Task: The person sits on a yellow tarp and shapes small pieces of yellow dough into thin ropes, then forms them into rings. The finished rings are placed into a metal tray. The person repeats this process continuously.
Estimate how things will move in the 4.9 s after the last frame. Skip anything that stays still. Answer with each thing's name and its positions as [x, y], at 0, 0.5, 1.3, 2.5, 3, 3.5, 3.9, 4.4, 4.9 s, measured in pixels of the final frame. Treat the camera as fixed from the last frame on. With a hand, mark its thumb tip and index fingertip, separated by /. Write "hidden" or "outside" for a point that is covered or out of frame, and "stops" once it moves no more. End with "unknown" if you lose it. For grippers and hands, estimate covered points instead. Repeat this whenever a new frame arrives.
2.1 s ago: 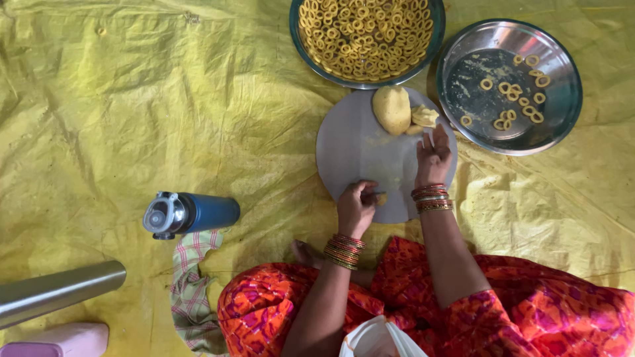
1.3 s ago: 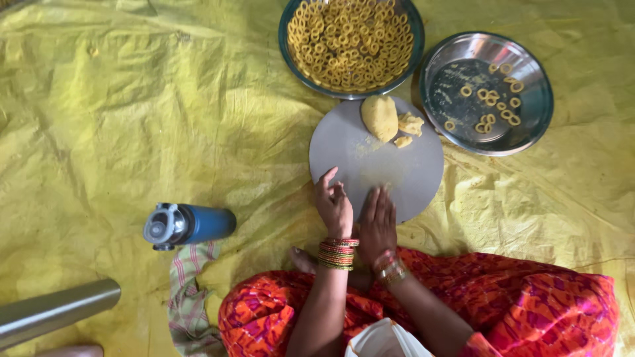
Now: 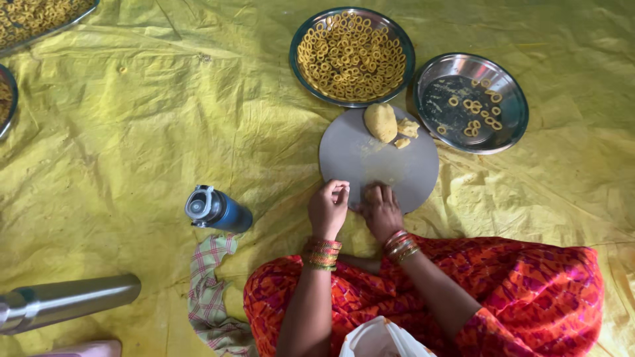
yellow dough piece (rope): hidden hidden hidden [381, 187] [380, 194] [377, 195] [375, 196] [372, 198] [368, 199]
left hand: [348, 185]/[347, 182] [346, 175]/[345, 171] [347, 174]/[345, 170] [347, 176]/[345, 171] [350, 178]/[348, 175] [350, 178]/[347, 173] [350, 180]/[344, 172] [350, 180]/[344, 171] [350, 178]/[338, 165]
right hand: [364, 209]/[362, 196] [390, 209]/[381, 186] [355, 222]/[381, 190] [346, 216]/[371, 183] [348, 225]/[369, 191] [352, 188]/[373, 158] [355, 178]/[373, 148] [355, 218]/[377, 188] [346, 228]/[371, 195]

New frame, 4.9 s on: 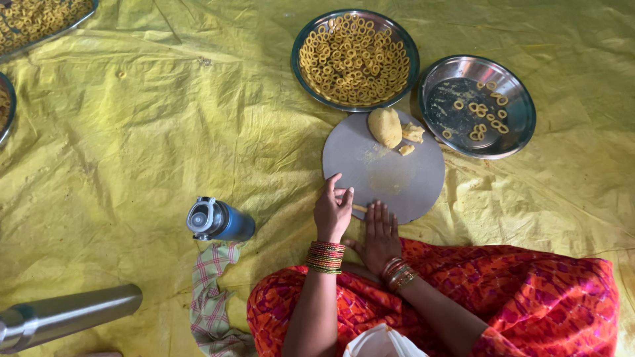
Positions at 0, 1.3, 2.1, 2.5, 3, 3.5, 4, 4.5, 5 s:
yellow dough piece (rope): [369, 210] [369, 216] [369, 212] [389, 205] [392, 204] [395, 202] [391, 193] [388, 184] hidden
left hand: [351, 191]/[339, 176] [371, 218]/[365, 221] [362, 215]/[365, 191] [363, 209]/[357, 188] [364, 205]/[359, 194] stops
right hand: [347, 240]/[372, 206] [378, 219]/[372, 214] [399, 184]/[395, 177] [387, 207]/[394, 193] [362, 189]/[389, 160] [402, 204]/[399, 197] [372, 182]/[404, 157] [373, 196]/[402, 168] [363, 223]/[384, 191]

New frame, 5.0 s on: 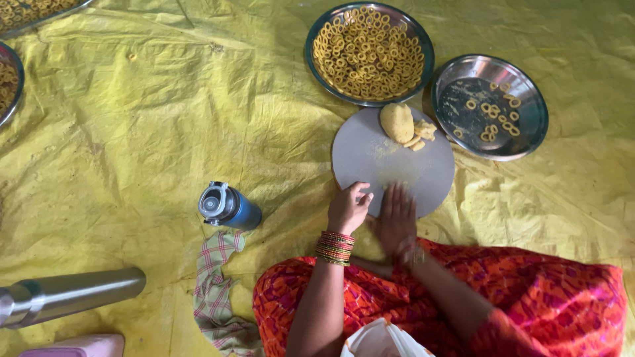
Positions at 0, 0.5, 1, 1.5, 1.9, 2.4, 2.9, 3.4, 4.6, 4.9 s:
yellow dough piece (rope): hidden hidden hidden [396, 198] [396, 190] [395, 179] [405, 177] [403, 176] hidden hidden
right hand: [369, 218]/[391, 186] [367, 206]/[387, 175] [367, 205]/[379, 175] [361, 215]/[376, 185] [363, 213]/[384, 182] [377, 187]/[407, 165] [394, 174]/[425, 161] [389, 180]/[422, 161] [367, 214]/[384, 181] [368, 212]/[375, 183]

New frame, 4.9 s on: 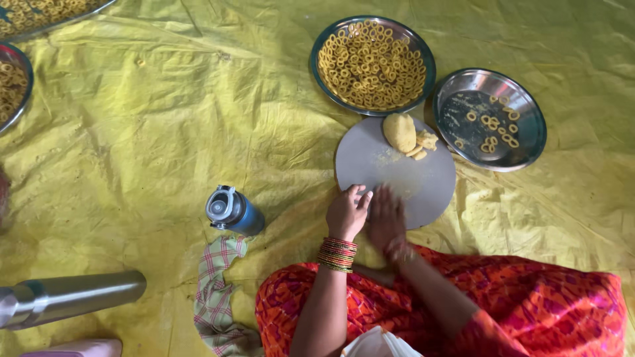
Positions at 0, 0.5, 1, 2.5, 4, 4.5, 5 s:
yellow dough piece (rope): hidden [399, 200] [396, 176] [395, 186] [401, 192] [404, 189] [401, 185]
right hand: [369, 217]/[376, 189] [368, 207]/[379, 177] [374, 187]/[401, 164] [379, 201]/[405, 178] [386, 218]/[414, 194] [388, 209]/[418, 186] [384, 187]/[414, 169]

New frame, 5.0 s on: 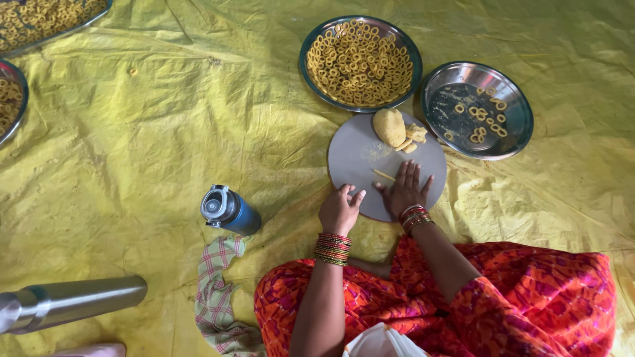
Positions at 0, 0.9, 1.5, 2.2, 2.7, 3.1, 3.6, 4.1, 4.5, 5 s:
yellow dough piece (rope): [392, 178] [385, 201] [382, 187] [382, 180] [383, 177] [379, 178] [381, 179] [378, 176] [376, 191] [376, 192]
left hand: [362, 191]/[351, 188] [348, 187]/[342, 172] [349, 186]/[345, 173] [346, 175]/[340, 166] [346, 173]/[336, 163] [347, 175]/[339, 164] [346, 175]/[339, 166] stops
right hand: [375, 182]/[404, 162] [359, 219]/[377, 186] [356, 203]/[375, 171] [352, 181]/[370, 151] [346, 176]/[363, 148] [344, 178]/[357, 149] [348, 176]/[360, 148] [355, 190]/[372, 162] [351, 220]/[370, 187] [353, 224]/[374, 192]

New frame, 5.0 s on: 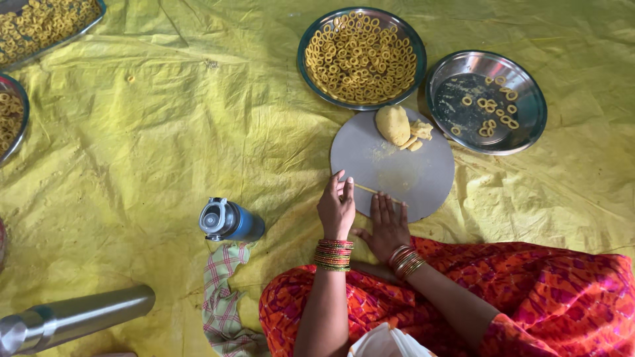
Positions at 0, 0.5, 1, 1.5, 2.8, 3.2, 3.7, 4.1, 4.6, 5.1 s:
yellow dough piece (rope): [378, 193] [380, 191] [389, 189] [397, 187] [385, 191] [376, 200] [389, 185] [389, 179] [387, 181] [382, 181]
right hand: [355, 227]/[376, 193] [363, 223]/[388, 192] [373, 215]/[400, 188] [382, 207]/[412, 184] [369, 212]/[395, 182] [359, 231]/[378, 198] [358, 204]/[379, 173] [363, 190]/[375, 162] [355, 194]/[364, 164] [348, 198]/[354, 163]

